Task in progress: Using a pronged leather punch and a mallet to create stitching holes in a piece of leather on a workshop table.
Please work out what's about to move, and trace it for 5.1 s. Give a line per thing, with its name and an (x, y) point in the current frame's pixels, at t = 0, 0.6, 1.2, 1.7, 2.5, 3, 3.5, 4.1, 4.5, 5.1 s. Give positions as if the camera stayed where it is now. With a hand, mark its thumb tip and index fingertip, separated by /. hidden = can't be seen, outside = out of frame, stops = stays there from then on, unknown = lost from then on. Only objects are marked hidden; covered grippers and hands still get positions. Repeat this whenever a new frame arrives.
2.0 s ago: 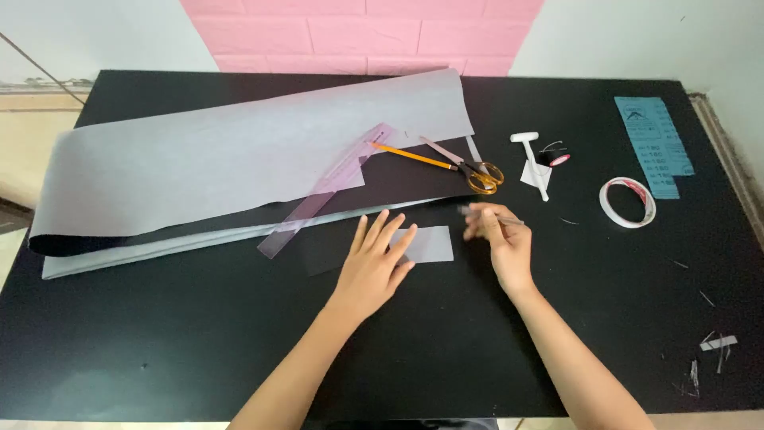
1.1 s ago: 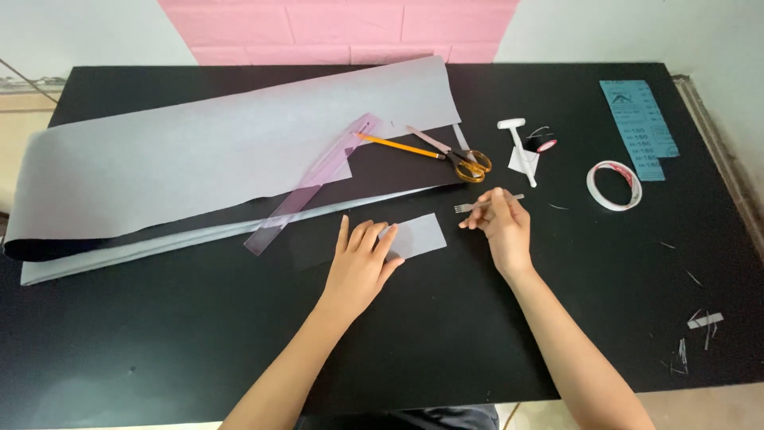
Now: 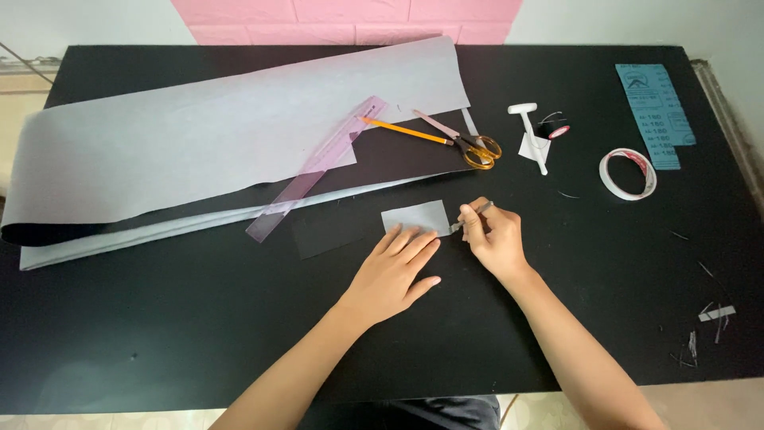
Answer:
left hand: (437, 280)/(440, 242) (436, 279)/(440, 242) (436, 278)/(441, 242) (436, 279)/(441, 243) (435, 278)/(440, 243) (435, 278)/(440, 243) (435, 271)/(439, 244) (435, 263)/(439, 244) stops

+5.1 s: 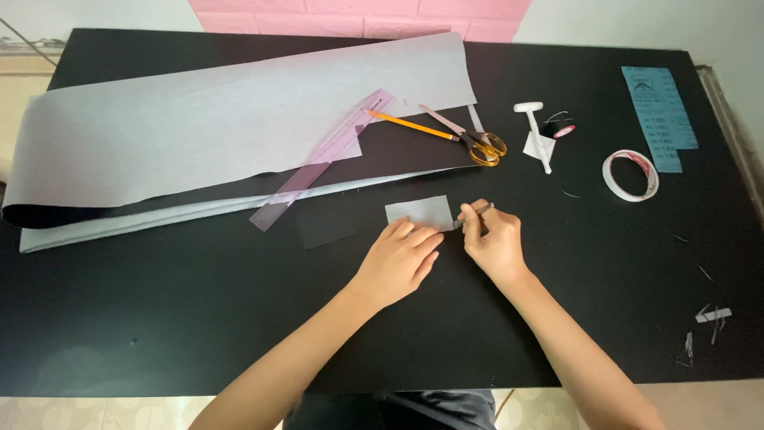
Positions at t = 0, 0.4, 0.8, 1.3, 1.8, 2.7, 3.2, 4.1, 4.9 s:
metal pronged leather punch: (477, 211) (474, 203) (457, 211) (456, 215) (462, 214) stops
small white mallet: (536, 135) (536, 135) (536, 135) (525, 150) (523, 191) (545, 204) (519, 223) (543, 218) (506, 227)
small gray leather rectangle: (419, 217) (432, 203) stops
left hand: (439, 255)/(443, 239) (470, 217)/(472, 198) (468, 212)/(467, 202) (467, 214)/(470, 206) (470, 218)/(472, 209) (471, 226)/(473, 215) (473, 221)/(472, 215) stops
right hand: (465, 205)/(462, 220) (467, 213)/(467, 227) (490, 176)/(500, 176) (547, 169)/(550, 168) (556, 226)/(547, 214) (569, 249)/(557, 234) (543, 268)/(542, 267) (551, 262)/(550, 258) (533, 262)/(529, 266)

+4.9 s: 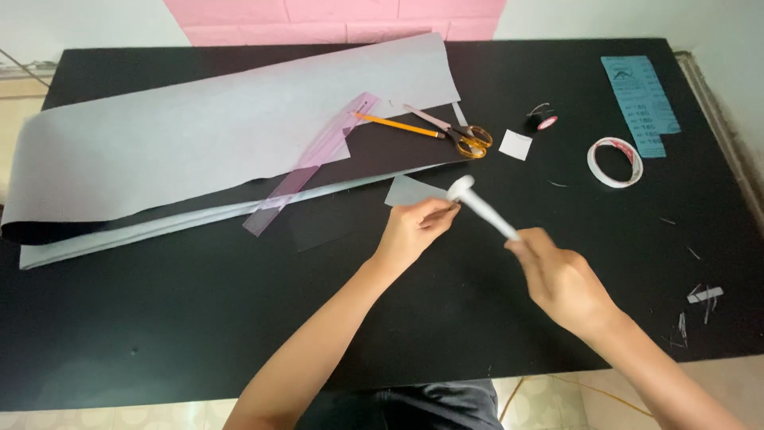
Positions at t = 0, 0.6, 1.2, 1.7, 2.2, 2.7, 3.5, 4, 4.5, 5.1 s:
metal pronged leather punch: (450, 208) (450, 205) (405, 177) (397, 175) (406, 182) (409, 183) (385, 172) (362, 159) (418, 186) (438, 199)
small white mallet: (488, 215) (491, 216) (533, 188) (504, 192) stops
small gray leather rectangle: (418, 197) (418, 197) (432, 190) (422, 184) (432, 193) (433, 197) (407, 179) (386, 165) (407, 186) (415, 189)
left hand: (459, 211)/(458, 207) (458, 209)/(456, 205) (407, 171)/(409, 169) (387, 165)/(393, 163) (395, 173)/(402, 169) (399, 174)/(404, 171) (376, 166)/(381, 162) (351, 154)/(355, 150) (427, 193)/(422, 190) (443, 205)/(442, 204)
right hand: (519, 249)/(516, 253) (524, 252)/(521, 253) (544, 215)/(552, 216) (477, 198)/(480, 187) (424, 188)/(427, 185) (438, 185)/(435, 175) (508, 195)/(514, 194) (443, 287)/(450, 249) (521, 215)/(518, 208) (513, 220)/(521, 220)

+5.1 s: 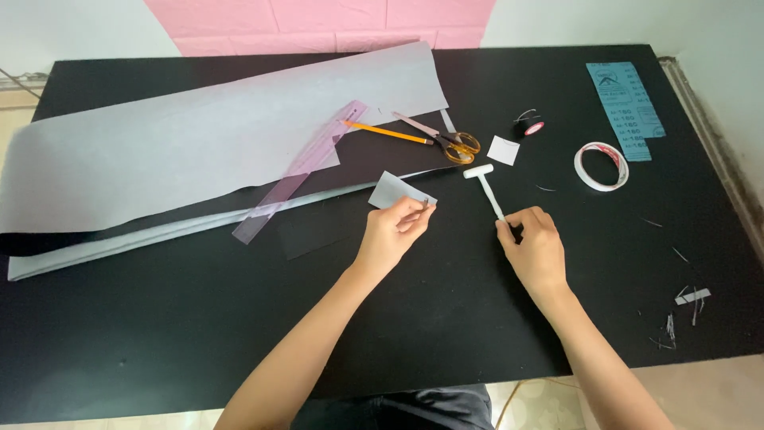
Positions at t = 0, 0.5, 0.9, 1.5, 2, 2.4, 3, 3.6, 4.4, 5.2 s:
metal pronged leather punch: (425, 207) (425, 209) (427, 213) (426, 216) (427, 216) (427, 216) (429, 215) (428, 214) (394, 188) (401, 198)
small white mallet: (492, 199) (514, 186) (492, 204) (498, 218) (481, 223) (493, 206) (467, 222) (512, 195) (472, 207) (472, 207)
small gray leather rectangle: (402, 197) (402, 198) (402, 198) (402, 198) (402, 198) (402, 198) (402, 198) (402, 198) (417, 202) (433, 217)
left hand: (430, 213)/(429, 212) (432, 217)/(430, 214) (435, 217)/(429, 219) (438, 217)/(431, 220) (437, 216)/(432, 220) (438, 215)/(431, 217) (439, 216)/(434, 219) (437, 216)/(431, 221) (388, 182)/(396, 178) (394, 190)/(401, 186)
right hand: (501, 226)/(509, 226) (539, 215)/(534, 206) (515, 237)/(511, 221) (524, 262)/(512, 248) (506, 261)/(503, 252) (526, 248)/(515, 235) (504, 253)/(496, 249) (538, 239)/(522, 227) (423, 212)/(440, 158) (411, 202)/(414, 204)

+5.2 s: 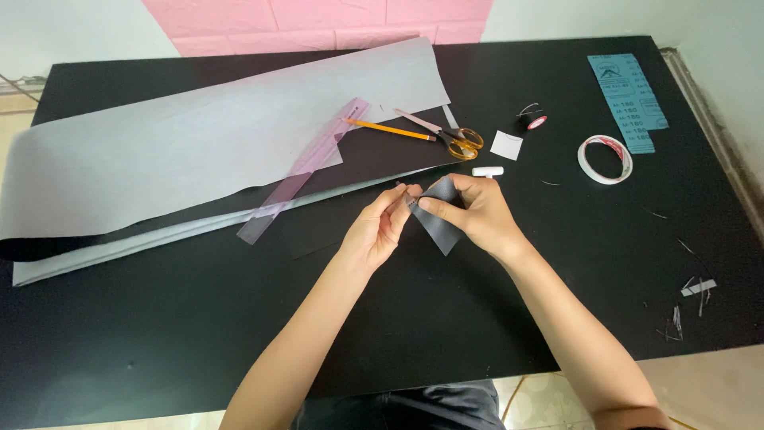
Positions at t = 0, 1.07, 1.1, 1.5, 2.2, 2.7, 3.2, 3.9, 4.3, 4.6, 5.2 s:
metal pronged leather punch: (406, 196) (392, 186) (392, 186) (391, 186) (425, 198) (453, 222) (460, 231) (412, 182) (397, 180) (410, 195) (412, 193)
small white mallet: (489, 177) (489, 177) (489, 177) (489, 177) (489, 177) (489, 177) (489, 177) (489, 177) (489, 177) (491, 193) (472, 173)
small gray leather rectangle: (439, 215) (419, 195) (419, 194) (417, 190) (465, 239) (497, 262) (499, 269) (462, 218) (384, 187) (385, 193) (391, 187)
left hand: (399, 188)/(406, 184) (382, 178)/(388, 173) (382, 178)/(388, 173) (383, 178)/(389, 174) (414, 188)/(421, 185) (441, 203)/(448, 197) (450, 204)/(464, 208) (397, 174)/(410, 172) (405, 181)/(401, 181) (419, 199)/(412, 202) (420, 195)/(413, 199)
right hand: (418, 200)/(421, 202) (414, 198)/(415, 192) (413, 198)/(415, 192) (413, 197)/(418, 189) (448, 231)/(445, 185) (469, 246)/(470, 242) (478, 253)/(492, 262) (516, 180)/(488, 163) (491, 212)/(506, 204) (497, 206)/(505, 207) (493, 202)/(478, 208)

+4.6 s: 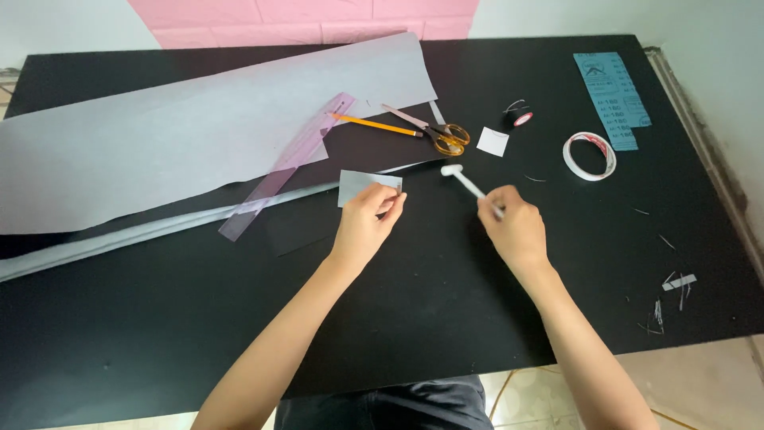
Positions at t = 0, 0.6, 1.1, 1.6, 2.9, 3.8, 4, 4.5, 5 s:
small white mallet: (474, 190) hidden hidden (434, 153) (438, 182) (485, 195) hidden (491, 185) (483, 145)
right hand: (483, 203)/(490, 205) (477, 199)/(463, 205) (488, 202)/(476, 208) (462, 212)/(466, 225) (467, 208)/(473, 225) (459, 212)/(467, 227) (490, 207)/(483, 215) (488, 210)/(485, 221) (489, 188)/(497, 199)

